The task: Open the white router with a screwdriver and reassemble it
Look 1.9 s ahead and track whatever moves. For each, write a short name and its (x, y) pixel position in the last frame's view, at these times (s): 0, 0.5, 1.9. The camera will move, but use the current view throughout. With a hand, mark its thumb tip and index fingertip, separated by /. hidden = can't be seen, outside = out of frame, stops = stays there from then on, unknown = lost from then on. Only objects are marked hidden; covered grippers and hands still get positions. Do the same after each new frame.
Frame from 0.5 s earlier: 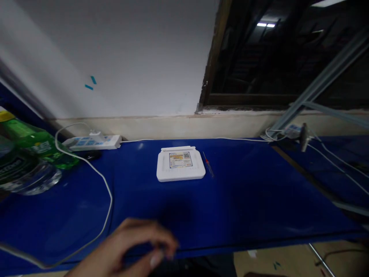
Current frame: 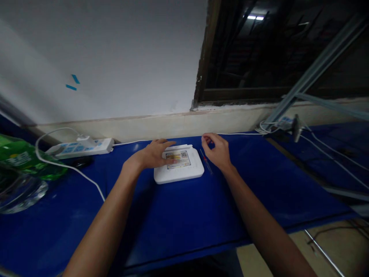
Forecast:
white router: (179, 164) (179, 163) (171, 160)
left hand: (176, 162)/(175, 143) (169, 179)/(174, 145) (161, 179)/(157, 136)
right hand: (204, 139)/(201, 138) (207, 148)/(207, 148) (203, 160)/(205, 157)

